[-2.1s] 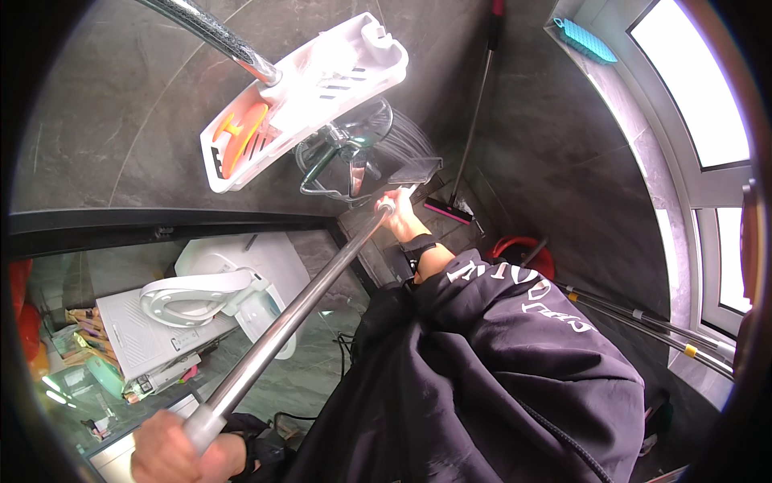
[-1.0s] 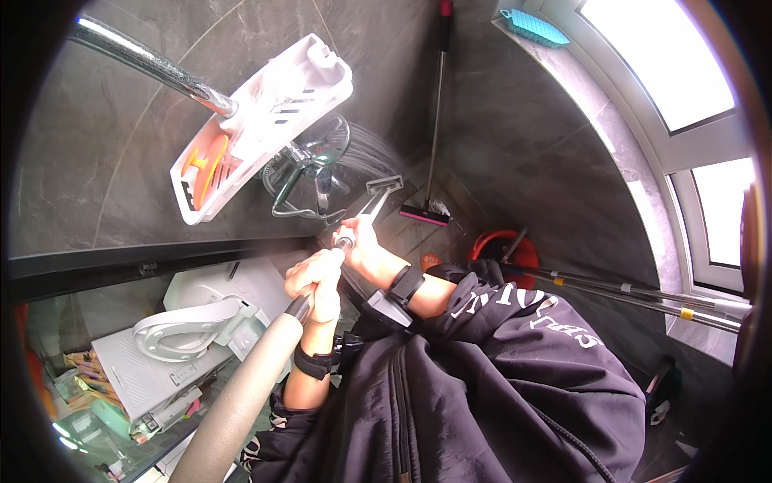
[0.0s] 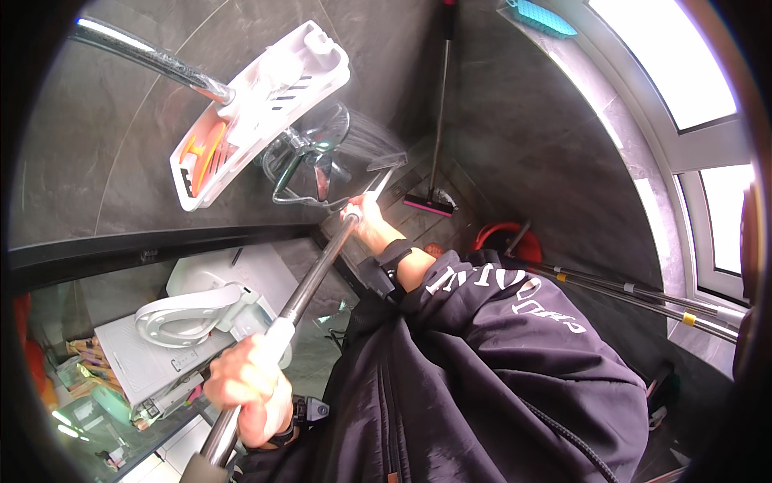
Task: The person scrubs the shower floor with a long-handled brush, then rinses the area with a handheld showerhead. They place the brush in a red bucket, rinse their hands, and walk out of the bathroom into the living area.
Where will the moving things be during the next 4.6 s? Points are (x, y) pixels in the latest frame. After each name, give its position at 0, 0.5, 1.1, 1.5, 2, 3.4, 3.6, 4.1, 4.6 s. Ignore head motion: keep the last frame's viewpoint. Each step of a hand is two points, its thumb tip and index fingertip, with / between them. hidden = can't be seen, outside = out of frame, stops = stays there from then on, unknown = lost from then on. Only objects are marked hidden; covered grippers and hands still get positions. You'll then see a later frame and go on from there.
left hand: (257, 408)/(257, 405) outside (276, 329)/(272, 334) (303, 281)/(302, 283) (297, 307)/(296, 310) (290, 333)/(284, 340) (320, 275)/(319, 281) (334, 243)/(332, 250) (329, 285)/(323, 292)
right hand: (354, 197)/(351, 200) (364, 186)/(363, 190) (356, 199)/(356, 203) (358, 200)/(358, 204) (362, 199)/(360, 201) (358, 200)/(360, 203) (353, 204)/(353, 207) (352, 202)/(351, 205) (366, 195)/(365, 200)

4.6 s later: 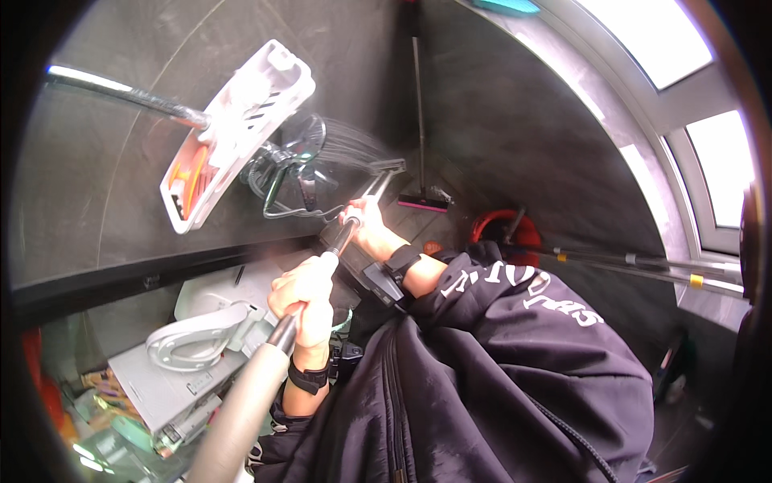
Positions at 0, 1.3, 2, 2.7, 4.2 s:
flat mop with steel handle: (346, 233) (332, 237) (330, 238) (333, 234) (339, 235)
left hand: (322, 292)/(317, 300) outside (292, 286)/(295, 289) (316, 253)/(320, 262) outside
right hand: (355, 199)/(354, 204) (347, 198)/(347, 201) (343, 206)/(341, 210) (340, 204)/(338, 207) (351, 199)/(350, 202)

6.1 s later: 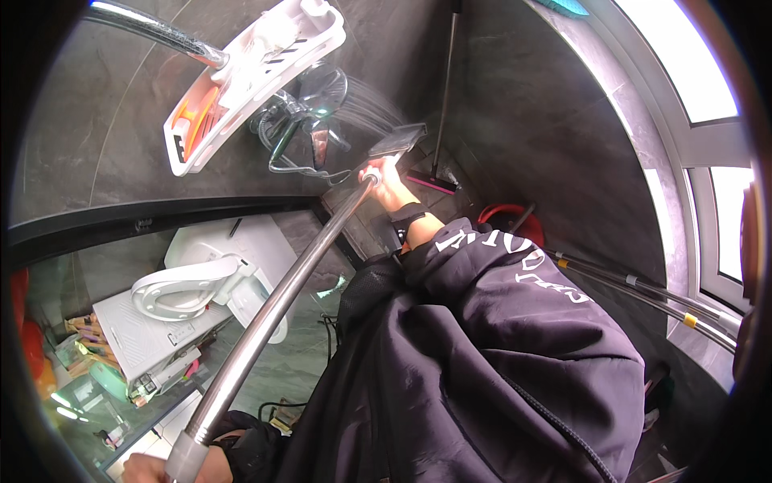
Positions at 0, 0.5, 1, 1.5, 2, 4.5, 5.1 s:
flat mop with steel handle: (356, 199) (338, 218) (330, 248) (334, 237) (344, 225) (461, 186) (561, 236)
right hand: (372, 160)/(371, 163) (353, 184)/(352, 188) (335, 214)/(337, 218) (336, 203)/(338, 207) (357, 186)/(356, 188) (516, 231)/(510, 228) (557, 252)/(554, 245)

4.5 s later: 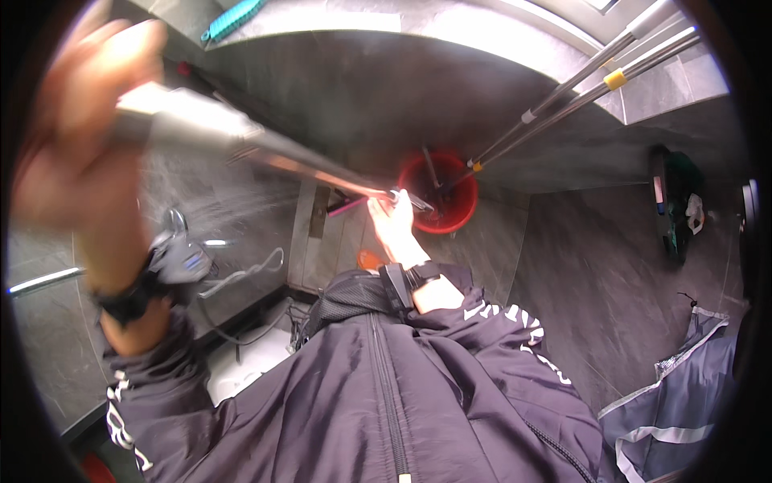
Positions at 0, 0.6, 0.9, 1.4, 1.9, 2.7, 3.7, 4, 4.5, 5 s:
flat mop with steel handle: (368, 191) (467, 151) (476, 161) stops
chrome handheld showerhead: (176, 232) (176, 232) (176, 232) (176, 232) (191, 245) (254, 276) (281, 283) (281, 284) (277, 288) (273, 286)
right hand: (396, 192)/(391, 195) (455, 171)/(449, 168) (438, 132)/(432, 126) (437, 104)/(429, 101) (455, 126)/(450, 124) (423, 129)/(416, 128) (403, 135)/(393, 134) stops

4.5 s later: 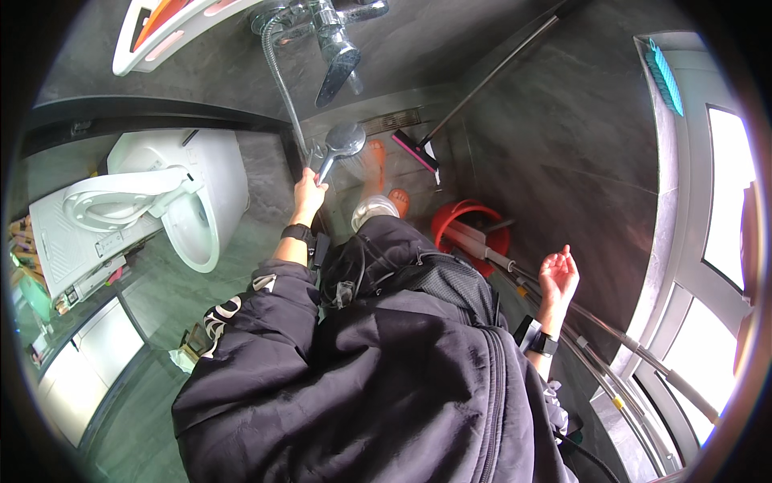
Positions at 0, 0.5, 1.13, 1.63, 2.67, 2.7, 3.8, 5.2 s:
chrome handheld showerhead: (339, 146) (340, 142) (331, 152) (336, 141) (311, 134) (309, 134) (265, 192) (361, 239)
left hand: (326, 185)/(314, 179) (329, 183)/(316, 177) (320, 193)/(308, 187) (324, 184)/(311, 177) (311, 177)/(298, 174) (310, 178)/(297, 175) (285, 227)/(275, 223) (343, 248)/(333, 244)
right hand: (568, 255)/(568, 247) (565, 252)/(565, 243) (566, 255)/(565, 246) (565, 253)/(564, 244) (562, 265)/(561, 257) (562, 265)/(562, 258) (555, 236)/(553, 227) (513, 294)/(510, 287)

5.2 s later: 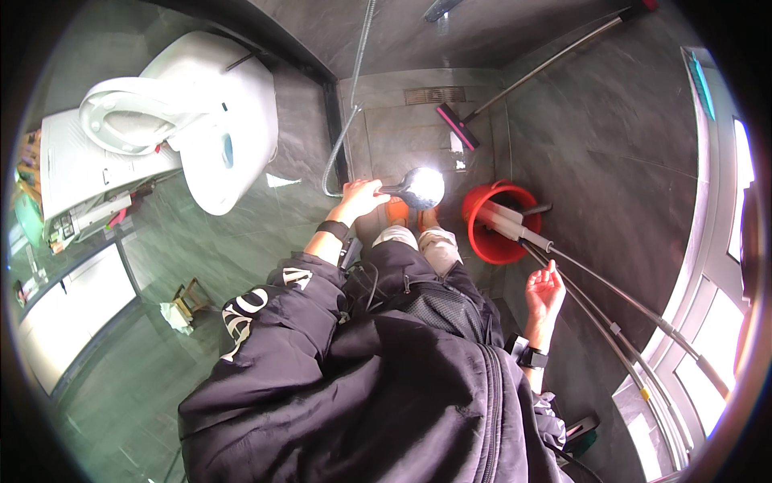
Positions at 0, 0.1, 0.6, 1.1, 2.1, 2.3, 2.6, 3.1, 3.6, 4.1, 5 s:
chrome handheld showerhead: (413, 188) (419, 192) (418, 168) (411, 145) (399, 157) (384, 166) (375, 197) (389, 227) (383, 250) (380, 262) (376, 243)
left hand: (386, 200)/(375, 195) (395, 201)/(383, 198) (400, 191)/(392, 189) (392, 172)/(382, 173) (385, 184)/(374, 185) (372, 195)/(363, 194) (364, 224)/(357, 221) (371, 246)/(363, 242) (359, 260)/(360, 253) (358, 253)/(360, 256) (355, 235)/(357, 238)
right hand: (553, 269)/(551, 261) (553, 261)/(550, 254) (552, 258)/(550, 252) (550, 275)/(549, 267) (587, 191)/(583, 183) (588, 114)/(586, 105) (583, 49)/(596, 51) (585, 31)/(589, 36) (550, 100)/(551, 94) (532, 181)/(535, 176) (582, 50)/(589, 54)

